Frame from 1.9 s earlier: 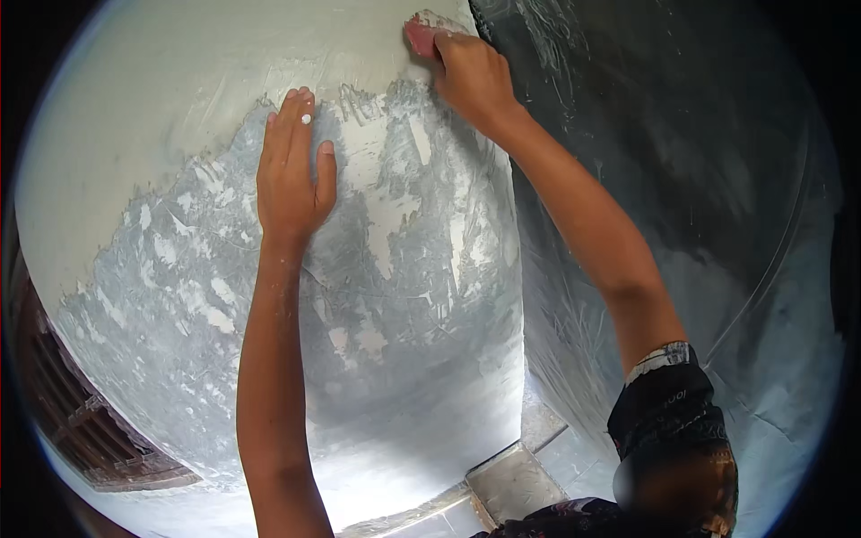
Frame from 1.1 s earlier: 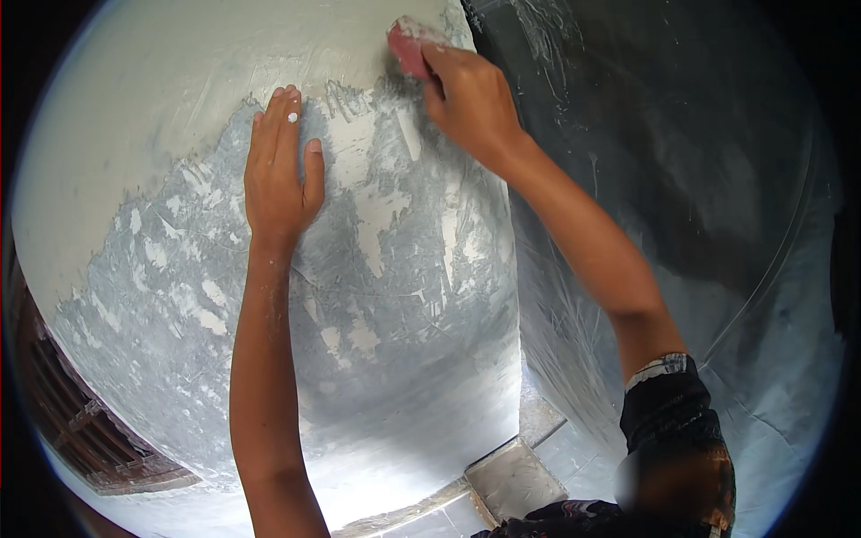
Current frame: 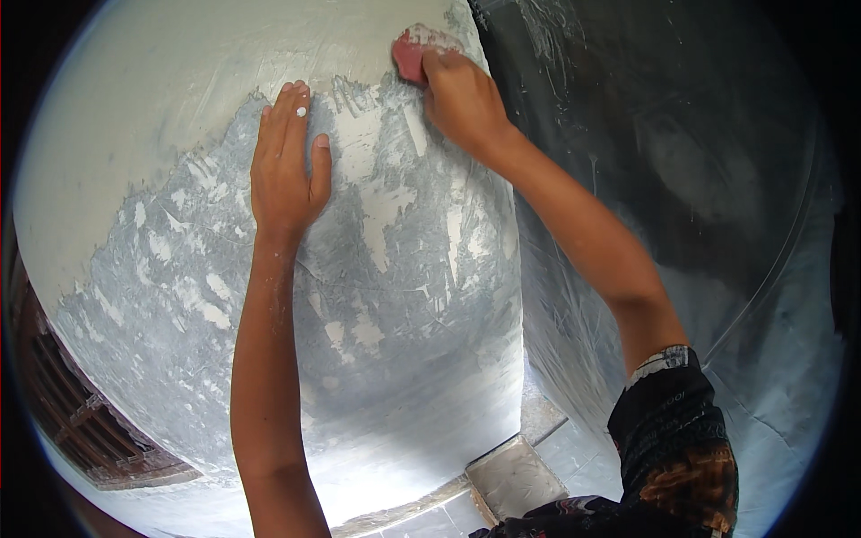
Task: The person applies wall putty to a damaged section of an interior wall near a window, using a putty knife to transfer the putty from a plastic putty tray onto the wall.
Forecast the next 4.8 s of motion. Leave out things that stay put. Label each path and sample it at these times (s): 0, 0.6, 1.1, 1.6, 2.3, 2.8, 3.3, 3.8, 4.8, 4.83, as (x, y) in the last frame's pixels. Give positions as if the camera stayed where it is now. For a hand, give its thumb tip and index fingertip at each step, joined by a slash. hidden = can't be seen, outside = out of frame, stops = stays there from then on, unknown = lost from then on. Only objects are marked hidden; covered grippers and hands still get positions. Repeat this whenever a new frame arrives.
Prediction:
red plastic putty knife: (421, 52) (369, 140) (383, 146) (389, 147) (439, 50) (429, 64) (408, 91) (402, 57) (404, 103) (395, 122)
right hand: (438, 82)/(434, 75) (403, 170)/(386, 154) (416, 169)/(395, 147) (423, 162)/(405, 142) (454, 82)/(451, 70) (448, 100)/(442, 90) (427, 129)/(419, 117) (427, 88)/(417, 78) (425, 133)/(409, 106) (423, 135)/(408, 111)

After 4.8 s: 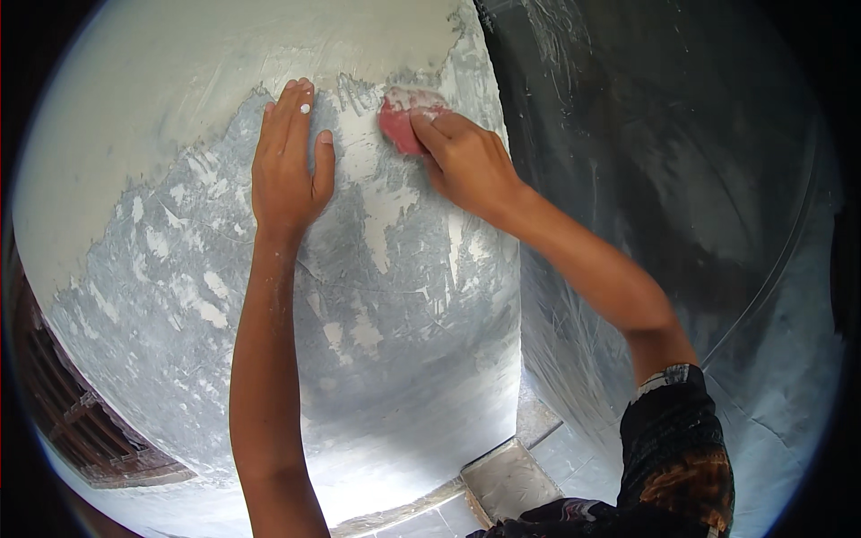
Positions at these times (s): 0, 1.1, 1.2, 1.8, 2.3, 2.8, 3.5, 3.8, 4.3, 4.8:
red plastic putty knife: (408, 118) (452, 35) (434, 72) (378, 127) (392, 83) (407, 53) (389, 108) (422, 31) (437, 46) (452, 291)
right hand: (436, 132)/(422, 108) (462, 78)/(459, 67) (447, 106)/(446, 95) (410, 151)/(400, 136) (423, 119)/(409, 102) (431, 101)/(417, 80) (419, 139)/(405, 118) (440, 73)/(436, 65) (450, 84)/(446, 69) (462, 307)/(452, 308)

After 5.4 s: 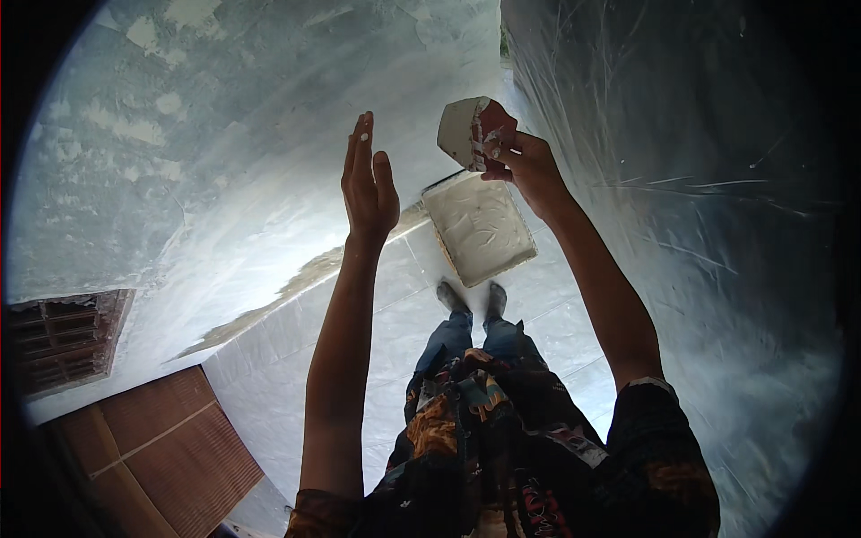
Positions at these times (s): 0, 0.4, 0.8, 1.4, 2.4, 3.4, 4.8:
red plastic putty knife: (478, 134) (485, 229) (451, 253) (465, 248) (473, 248) outside hidden
left hand: (378, 151)/(371, 117) (422, 237)/(415, 219) (420, 258)/(416, 246) (414, 256)/(412, 246) (413, 261)/(410, 249) outside unknown
right hand: (484, 145)/(479, 143) (481, 237)/(479, 240) (450, 262)/(451, 262) (463, 253)/(465, 256) (472, 250)/(470, 251) outside unknown

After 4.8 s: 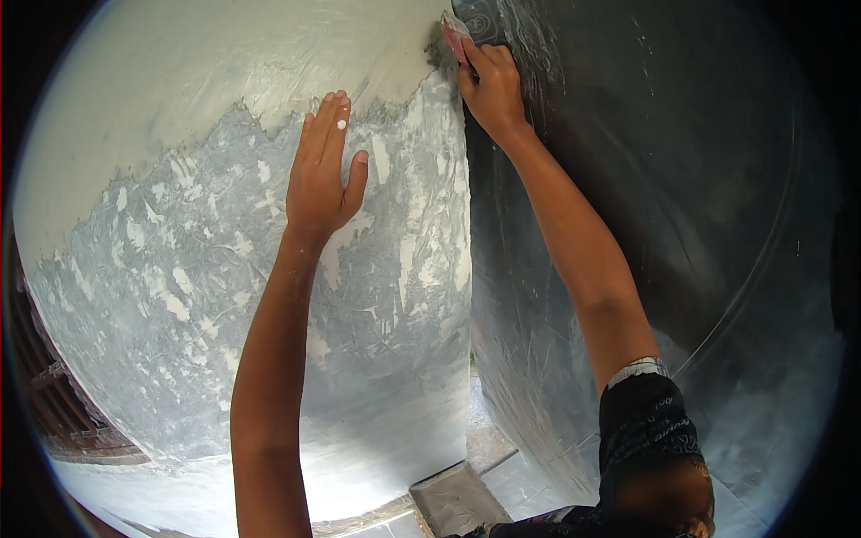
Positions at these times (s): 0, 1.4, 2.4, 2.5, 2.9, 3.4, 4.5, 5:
red plastic putty knife: (456, 38) (435, 32) (435, 49) (426, 85) (435, 76) (422, 105) (433, 60) (428, 44)
right hand: (463, 66)/(460, 38) (447, 55)/(445, 41) (445, 75)/(447, 64) (438, 108)/(439, 95) (446, 99)/(447, 90) (439, 128)/(434, 113) (446, 89)/(444, 75) (445, 70)/(442, 59)

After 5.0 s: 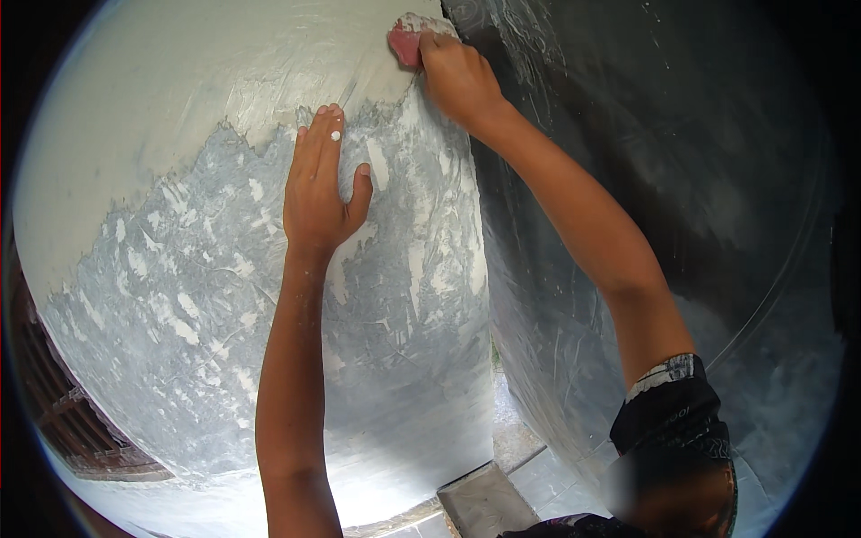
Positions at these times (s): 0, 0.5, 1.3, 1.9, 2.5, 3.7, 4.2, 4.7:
red plastic putty knife: (414, 38) (418, 54) (416, 12) (408, 12) (425, 39) (423, 58) (418, 64) (419, 49)
right hand: (435, 63)/(431, 52) (430, 80)/(428, 70) (441, 43)/(435, 30) (424, 23)/(427, 9) (439, 72)/(438, 61) (439, 90)/(434, 77) (437, 95)/(433, 83) (435, 82)/(432, 66)

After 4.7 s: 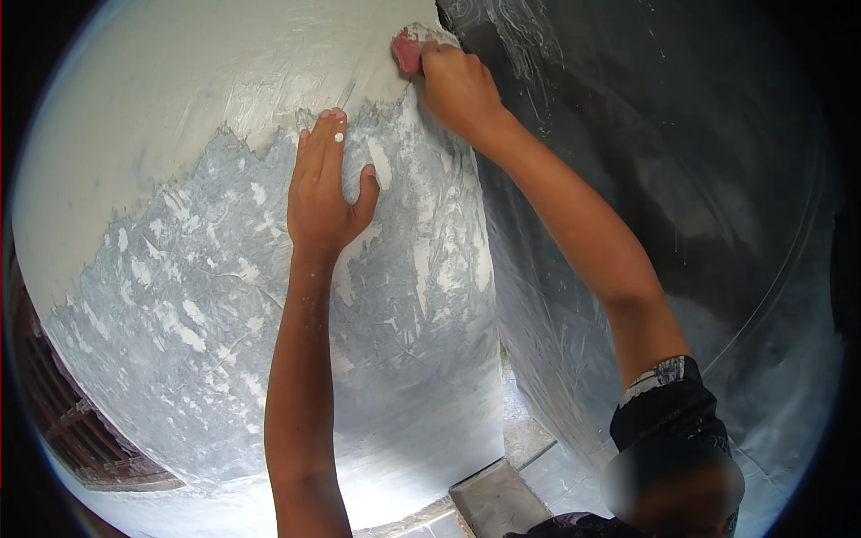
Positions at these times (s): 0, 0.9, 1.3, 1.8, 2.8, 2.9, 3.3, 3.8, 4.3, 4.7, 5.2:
red plastic putty knife: (418, 47) (427, 48) (411, 21) (419, 28) (418, 21) (416, 101) (428, 63) (418, 64) (411, 72) (426, 48) (426, 61)
right hand: (436, 79)/(432, 64) (448, 68)/(445, 57) (435, 50)/(432, 35) (437, 56)/(435, 42) (437, 53)/(434, 41) (440, 128)/(435, 118) (446, 90)/(442, 79) (438, 93)/(435, 79) (434, 99)/(427, 80) (442, 79)/(442, 64) (448, 92)/(445, 80)

